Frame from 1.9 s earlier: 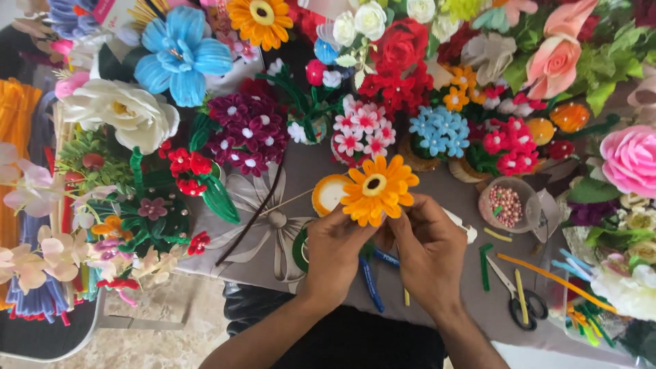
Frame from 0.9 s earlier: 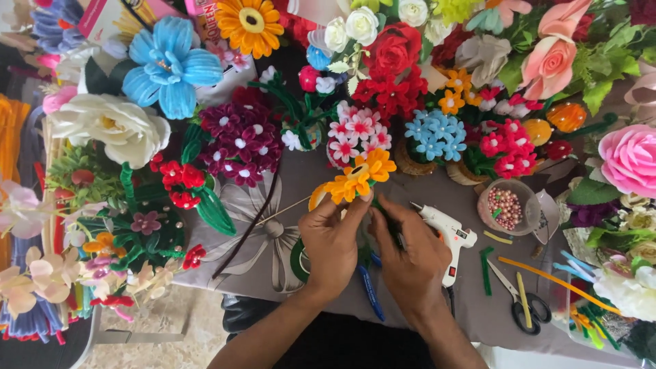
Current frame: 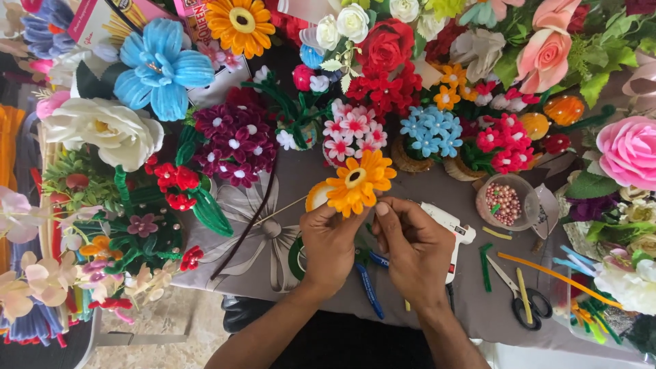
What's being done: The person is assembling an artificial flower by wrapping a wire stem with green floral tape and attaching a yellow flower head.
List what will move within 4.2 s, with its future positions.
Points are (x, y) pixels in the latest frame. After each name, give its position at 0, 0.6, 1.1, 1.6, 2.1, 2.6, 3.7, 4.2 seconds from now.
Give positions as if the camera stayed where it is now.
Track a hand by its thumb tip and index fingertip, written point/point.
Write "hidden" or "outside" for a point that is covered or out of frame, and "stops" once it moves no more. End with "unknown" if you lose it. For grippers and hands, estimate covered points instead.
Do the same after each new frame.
right hand: (383, 207)/(373, 207) (378, 210)/(368, 221) (379, 208)/(380, 206) (379, 208)/(369, 213) (377, 208)/(378, 204) (379, 208)/(370, 211) (375, 212)/(365, 222) (370, 215)/(375, 202)

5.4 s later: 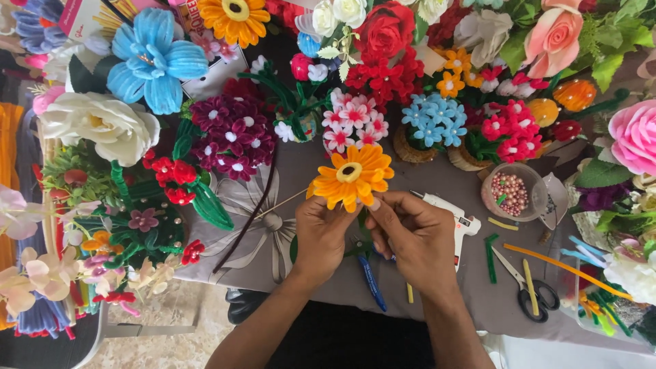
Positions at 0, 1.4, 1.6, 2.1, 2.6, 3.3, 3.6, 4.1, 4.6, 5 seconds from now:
yellow-orange pipe-cleaner flower with green stem: (353, 179) (355, 167) (355, 168) (350, 170) (348, 165) stops
left hand: (362, 201)/(360, 183) (362, 189)/(359, 178) (364, 189)/(363, 180) (366, 198)/(364, 191) (365, 189)/(364, 187) (368, 188)/(366, 182) (362, 191)/(362, 183) (363, 192)/(363, 179) (356, 186)/(358, 187) (360, 184)/(361, 183)
right hand: (373, 201)/(364, 203) (370, 198)/(373, 193) (370, 199)/(369, 196) (376, 199)/(368, 201) (370, 198)/(360, 203) (375, 200)/(372, 196) (376, 195)/(370, 197) (375, 200)/(363, 206) (361, 208)/(363, 198) (363, 193)/(363, 189)

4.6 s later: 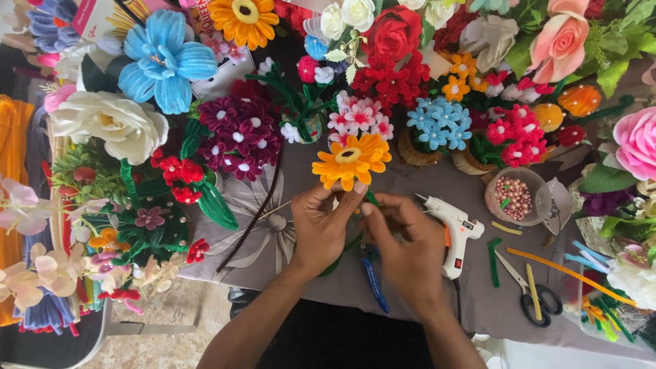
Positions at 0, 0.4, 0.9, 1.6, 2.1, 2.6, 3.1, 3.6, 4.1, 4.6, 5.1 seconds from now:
yellow-orange pipe-cleaner flower with green stem: (352, 164) (351, 164) (358, 165) (363, 164) (355, 157) (352, 159) (354, 161) (355, 160) (342, 149) (366, 161) (353, 153)
left hand: (361, 187)/(363, 189) (365, 186)/(366, 185) (369, 189)/(369, 186) (377, 192)/(375, 187) (365, 188)/(368, 192) (376, 186)/(376, 183) (376, 193)/(378, 186) (373, 190)/(374, 191) (351, 185)/(354, 183) (367, 197)/(375, 184) (361, 191)/(366, 191)
right hand: (366, 210)/(367, 200) (368, 195)/(368, 191) (379, 197)/(376, 194) (385, 202)/(373, 205) (372, 210)/(380, 197) (380, 197)/(373, 198) (379, 201)/(368, 204) (376, 203)/(365, 206) (376, 229)/(361, 221) (376, 234)/(367, 235) (384, 233)/(375, 230)

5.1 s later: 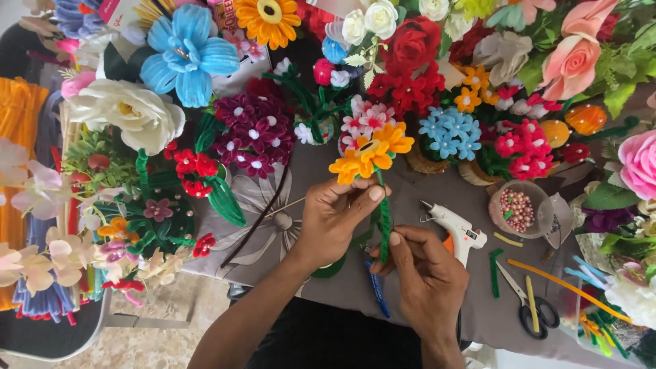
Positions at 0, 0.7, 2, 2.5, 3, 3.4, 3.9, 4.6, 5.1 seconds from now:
yellow-orange pipe-cleaner flower with green stem: (371, 157) (360, 146) (369, 175) (363, 157) (364, 164) (361, 164) (359, 164) (351, 154) (358, 155)
left hand: (378, 194)/(383, 195) (367, 181)/(374, 182) (372, 204)/(378, 196) (368, 191)/(379, 195) (371, 197)/(379, 193) (370, 194)/(379, 199) (373, 191)/(380, 195) (364, 183)/(371, 187) (369, 187)/(376, 187)
right hand: (396, 237)/(387, 234) (398, 234)/(383, 219) (384, 232)/(382, 225) (380, 225)/(376, 219) (381, 226)/(381, 217) (373, 228)/(379, 215) (379, 226)/(385, 212) (382, 229)/(385, 212) (382, 228)/(376, 224)

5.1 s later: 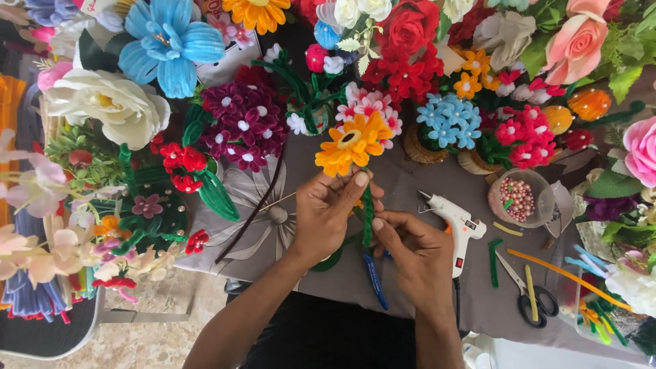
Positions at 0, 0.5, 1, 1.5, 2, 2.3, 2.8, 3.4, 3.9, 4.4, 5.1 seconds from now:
yellow-orange pipe-cleaner flower with green stem: (353, 146) (349, 143) (349, 144) (353, 148) (356, 156) (354, 156) (355, 158) (364, 157) (378, 155) stops
left hand: (364, 180)/(371, 180) (361, 176)/(367, 180) (361, 177)/(368, 180) (369, 179)/(382, 181) (375, 184)/(385, 176) (375, 183)/(385, 178) (382, 181)/(387, 178) (384, 185)/(382, 175) (384, 191)/(386, 184) (375, 182)/(376, 184) (385, 181)/(383, 181)
right hand: (378, 222)/(372, 217) (375, 225)/(371, 216) (374, 224)/(371, 214) (379, 216)/(386, 198) (376, 202)/(383, 193) (375, 206)/(382, 196) (379, 190)/(378, 189) (388, 190)/(383, 189) (386, 191)/(380, 189) (376, 201)/(383, 192) (383, 189)/(385, 191)

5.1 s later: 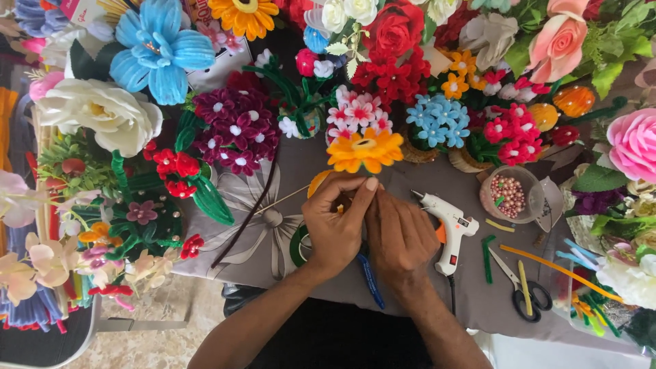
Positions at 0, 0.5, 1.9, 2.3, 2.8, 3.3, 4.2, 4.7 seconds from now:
yellow-orange pipe-cleaner flower with green stem: (365, 153) (374, 147) (387, 146) (386, 149) (388, 150) (387, 154) (392, 159) (390, 162)
left hand: (375, 179)/(373, 180) (391, 179)/(390, 173) (406, 177)/(403, 176) (400, 182)/(397, 180) (403, 183)/(400, 175) (408, 186)/(399, 191) (388, 189)/(391, 182) (385, 192)/(389, 170)
right hand: (372, 188)/(374, 190) (388, 191)/(386, 187) (403, 185)/(407, 185) (408, 184)/(406, 186) (407, 188)/(402, 185) (404, 192)/(400, 188) (402, 197)/(398, 186) (397, 201)/(394, 188)

